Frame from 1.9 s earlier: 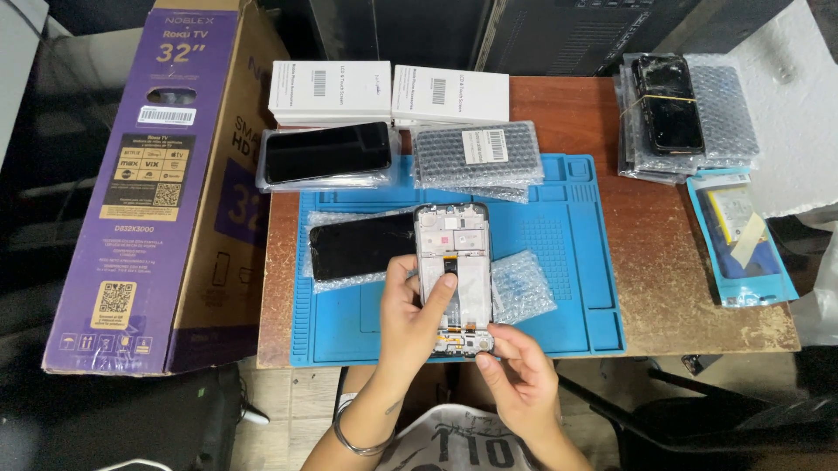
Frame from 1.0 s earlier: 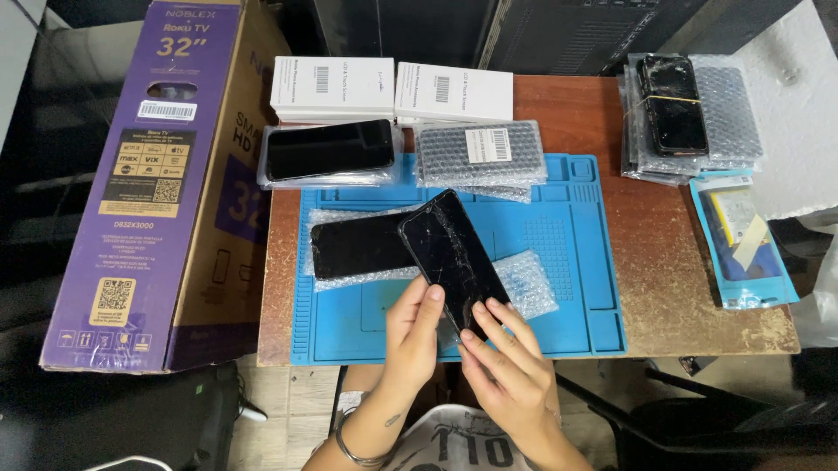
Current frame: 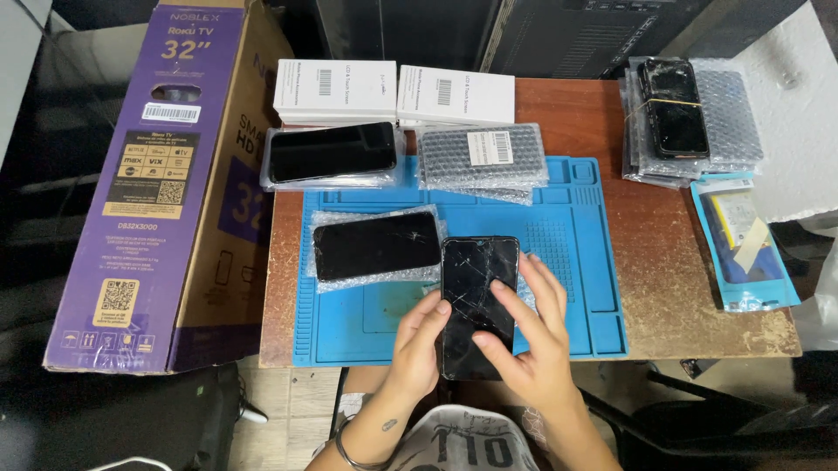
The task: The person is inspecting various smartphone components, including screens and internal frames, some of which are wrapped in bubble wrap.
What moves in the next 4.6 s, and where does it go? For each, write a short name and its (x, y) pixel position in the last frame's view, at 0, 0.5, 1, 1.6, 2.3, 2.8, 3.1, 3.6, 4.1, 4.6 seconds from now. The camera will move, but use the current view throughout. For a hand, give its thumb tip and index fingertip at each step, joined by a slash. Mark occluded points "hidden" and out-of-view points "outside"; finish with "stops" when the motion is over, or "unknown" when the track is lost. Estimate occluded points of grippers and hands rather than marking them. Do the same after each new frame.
cracked phone screen assembly: (479, 307) (535, 291) (654, 273) (692, 312) (584, 286) (583, 306) (537, 297) hidden hidden hidden
bubble wrap pouch with white text label: (526, 288) (526, 288) (515, 287) (525, 302) (515, 306) (501, 310) (500, 302) (511, 292) (487, 181) (495, 202)
left hand: (448, 303)/(467, 289) (481, 307)/(474, 257) (498, 324)/(503, 256) (505, 320)/(493, 272) (535, 330)/(482, 269) (528, 333)/(485, 276) (537, 325)/(481, 267) (520, 313)/(478, 239) (476, 202)/(472, 168) (474, 210)/(482, 183)
right hand: (480, 335)/(495, 287) (544, 298)/(549, 280) (669, 271)/(685, 265) (706, 336)/(758, 299) (585, 308)/(603, 274) (587, 321)/(592, 304) (543, 330)/(612, 292) (525, 261)/(538, 231) (502, 195)/(506, 154) (515, 215)/(502, 189)

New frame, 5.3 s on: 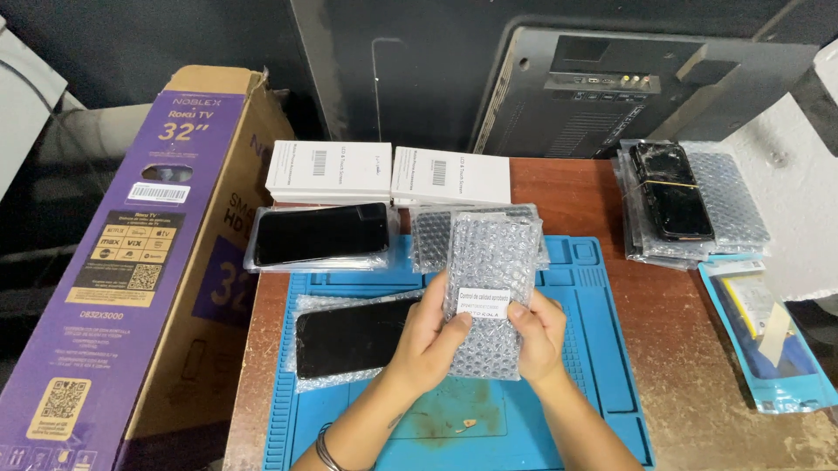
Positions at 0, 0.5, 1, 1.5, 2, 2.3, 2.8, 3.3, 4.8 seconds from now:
bubble wrap pouch with white text label: (488, 296) (488, 297) (487, 302) (480, 292) (435, 304) (499, 290) (610, 385) (688, 366) (714, 397)
bubble wrap pouch with barcode label: (435, 237) (435, 237) (435, 237) (435, 237) (435, 237) (435, 237) (435, 237) (435, 237) (476, 248)
left hand: (467, 313)/(469, 266) (476, 328)/(470, 263) (482, 328)/(471, 267) (505, 364)/(445, 255) (396, 319)/(497, 276) (479, 339)/(458, 264) (557, 465)/(588, 403) outside/(570, 415) outside/(560, 420)
right hand: (514, 305)/(498, 309) (505, 308)/(520, 335) (508, 313)/(518, 336) (495, 342)/(490, 320) (429, 441)/(454, 354) (502, 338)/(516, 303) (621, 423)/(622, 391) (713, 395)/(709, 376) (501, 249)/(540, 235)

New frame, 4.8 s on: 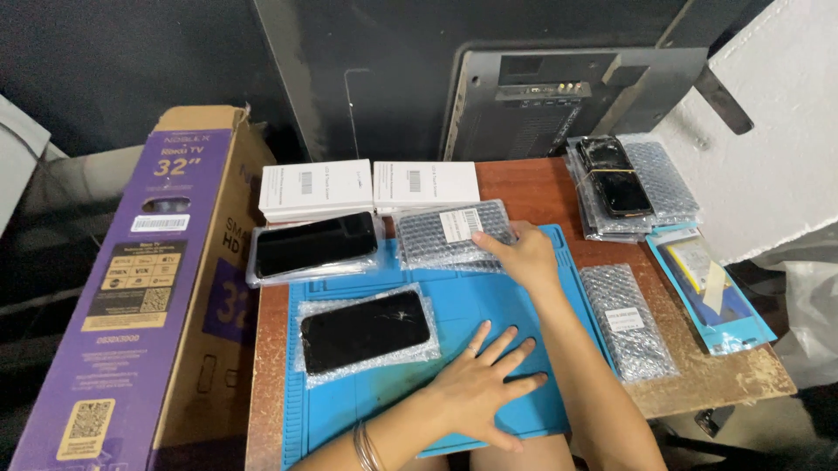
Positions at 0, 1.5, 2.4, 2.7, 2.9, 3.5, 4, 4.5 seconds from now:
bubble wrap pouch with barcode label: (453, 232) (486, 248) (496, 252) (510, 307) (505, 312) stops
cracked phone screen with grey frame: hidden hidden (574, 223) (597, 213) (546, 243) (518, 254) (516, 257) (517, 243)
left hand: (516, 449)/(545, 379) (447, 304)/(434, 245) (462, 314)/(440, 259) (506, 374)/(467, 299) (495, 328)/(461, 282) (483, 313)/(484, 293) (455, 286)/(496, 291) (466, 296)/(475, 274)
right hand: (476, 237)/(509, 225) (527, 237)/(530, 226) (633, 212)/(628, 208) (651, 211)/(647, 200) (609, 216)/(603, 205) (546, 257)/(559, 216) (548, 249)/(560, 209) (509, 274)/(511, 208)

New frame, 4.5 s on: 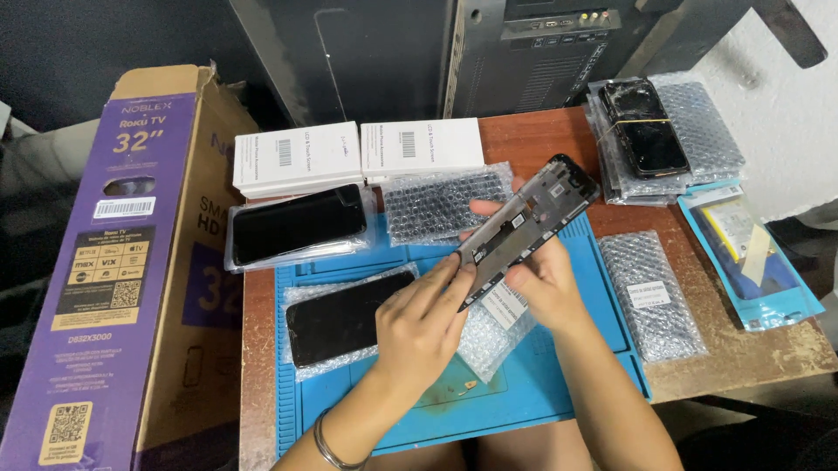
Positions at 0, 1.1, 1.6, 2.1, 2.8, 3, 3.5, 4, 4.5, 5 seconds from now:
cracked phone screen with grey frame: (521, 230) (516, 219) (507, 217) (504, 219) (501, 223) (500, 225) (477, 251) (436, 274) stops
left hand: (461, 294)/(470, 268) (478, 289)/(465, 258) (486, 298)/(474, 263) (486, 298)/(476, 266) (486, 304)/(468, 268) (488, 306)/(468, 274) (484, 348)/(442, 271) (425, 270)/(426, 273) (434, 296)/(445, 304) (433, 264)/(410, 227)
right hand: (511, 272)/(515, 184) (555, 224)/(523, 246) (550, 217)/(519, 235) (548, 217)/(515, 234) (545, 222)/(516, 242) (546, 233)/(509, 231) (517, 249)/(500, 266) (473, 266)/(461, 292) (483, 271)/(477, 298) (469, 267)/(450, 284)

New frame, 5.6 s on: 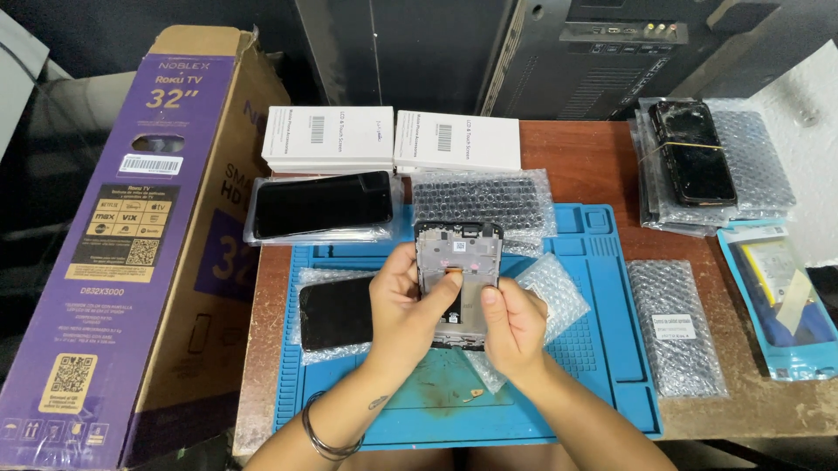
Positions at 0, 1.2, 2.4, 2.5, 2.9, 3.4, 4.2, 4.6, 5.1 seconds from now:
cracked phone screen with grey frame: (458, 285) (473, 295) (476, 386) (475, 395) (475, 398) (476, 410) outside outside (483, 436)
left hand: (461, 276)/(447, 253) (469, 284)/(463, 236) (477, 374)/(485, 321) (478, 383)/(485, 335) (480, 389)/(490, 346) (477, 405)/(489, 361) outside outside (490, 425)/(495, 383)
right hand: (491, 287)/(473, 303) (500, 282)/(491, 264) (506, 377)/(508, 374) (505, 387)/(508, 384) (506, 391)/(504, 382) (496, 414)/(501, 390) outside outside (522, 429)/(512, 411)

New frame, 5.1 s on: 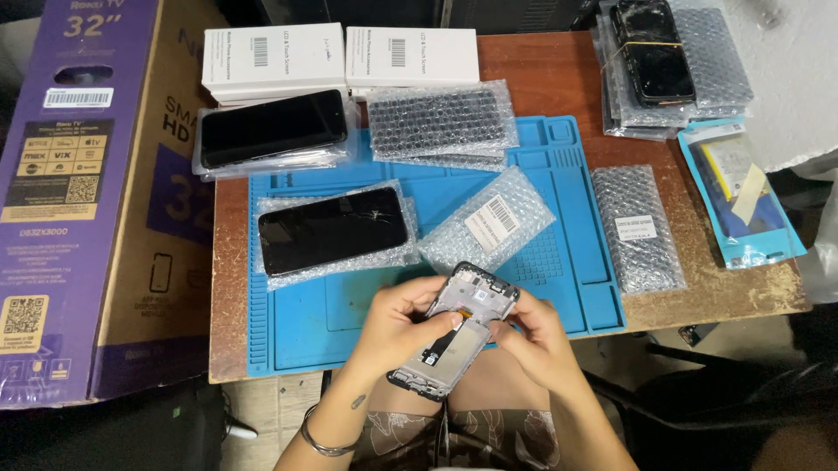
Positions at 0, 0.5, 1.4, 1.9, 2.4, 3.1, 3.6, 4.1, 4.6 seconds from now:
left hand: (459, 319)/(462, 280) (459, 316)/(459, 280) (451, 317)/(454, 281) (453, 319)/(455, 282) (444, 310)/(440, 261) (449, 316)/(458, 332) (449, 312)/(448, 331) stops
right hand: (491, 322)/(481, 308) (487, 316)/(479, 308) (483, 316)/(477, 304) (479, 319)/(477, 310) (510, 305)/(508, 262) (491, 332)/(519, 279) (464, 311)/(491, 261) (463, 308)/(485, 255) (465, 310)/(485, 255)

